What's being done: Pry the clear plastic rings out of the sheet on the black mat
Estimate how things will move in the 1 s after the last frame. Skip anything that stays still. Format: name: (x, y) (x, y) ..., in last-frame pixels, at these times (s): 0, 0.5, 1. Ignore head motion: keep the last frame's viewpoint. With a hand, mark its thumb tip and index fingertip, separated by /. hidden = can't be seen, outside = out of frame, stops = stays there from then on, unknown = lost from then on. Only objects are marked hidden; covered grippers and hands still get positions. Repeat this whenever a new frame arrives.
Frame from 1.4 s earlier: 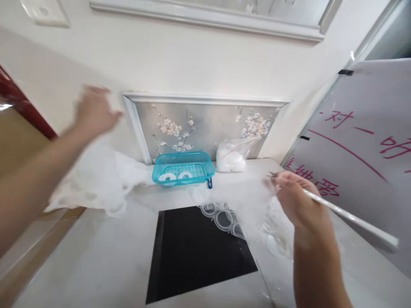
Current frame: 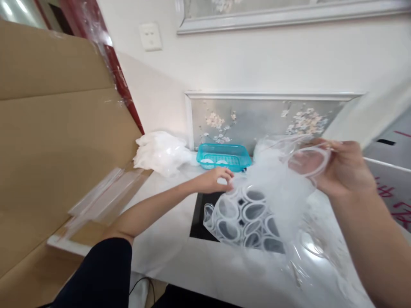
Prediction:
translucent sheet of plastic rings: (260, 204) (271, 160) (233, 213)
left hand: (237, 190)/(229, 189) (219, 160)/(210, 163) (154, 194)/(190, 192)

